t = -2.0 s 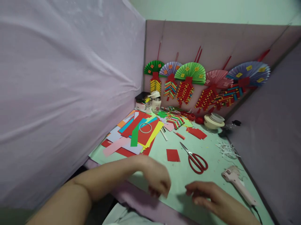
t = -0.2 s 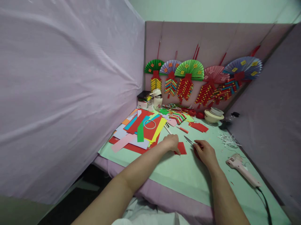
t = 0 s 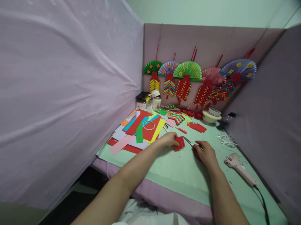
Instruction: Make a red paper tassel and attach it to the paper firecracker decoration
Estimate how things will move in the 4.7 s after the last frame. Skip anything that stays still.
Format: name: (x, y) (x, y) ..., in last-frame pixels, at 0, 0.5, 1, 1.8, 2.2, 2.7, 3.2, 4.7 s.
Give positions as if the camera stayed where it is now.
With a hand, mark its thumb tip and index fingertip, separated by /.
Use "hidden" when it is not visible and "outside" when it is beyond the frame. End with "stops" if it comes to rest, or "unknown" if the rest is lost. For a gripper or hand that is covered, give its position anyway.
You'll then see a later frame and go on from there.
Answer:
small red paper square: (180, 143) (171, 129) (173, 129) (178, 128) (179, 129) (180, 130) (180, 131) (183, 135)
left hand: (179, 145)/(177, 140) (174, 130)/(172, 129) (175, 131)/(172, 129) (177, 131)/(173, 125) (179, 132)/(175, 127) (179, 134)/(176, 129) (180, 135)/(177, 130) (182, 134)/(180, 135)
right hand: (196, 144)/(195, 142) (196, 148)/(199, 150) unknown

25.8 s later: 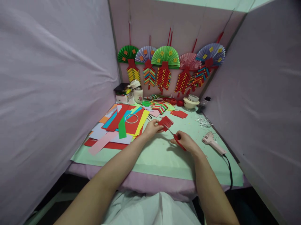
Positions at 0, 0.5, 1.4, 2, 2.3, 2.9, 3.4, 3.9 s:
left hand: (165, 126)/(161, 124) (165, 126)/(162, 125) (164, 126)/(163, 126) (165, 127)/(164, 127) (166, 127)/(164, 127) (162, 123)/(162, 124) (159, 121)/(157, 121) (162, 123)/(159, 121)

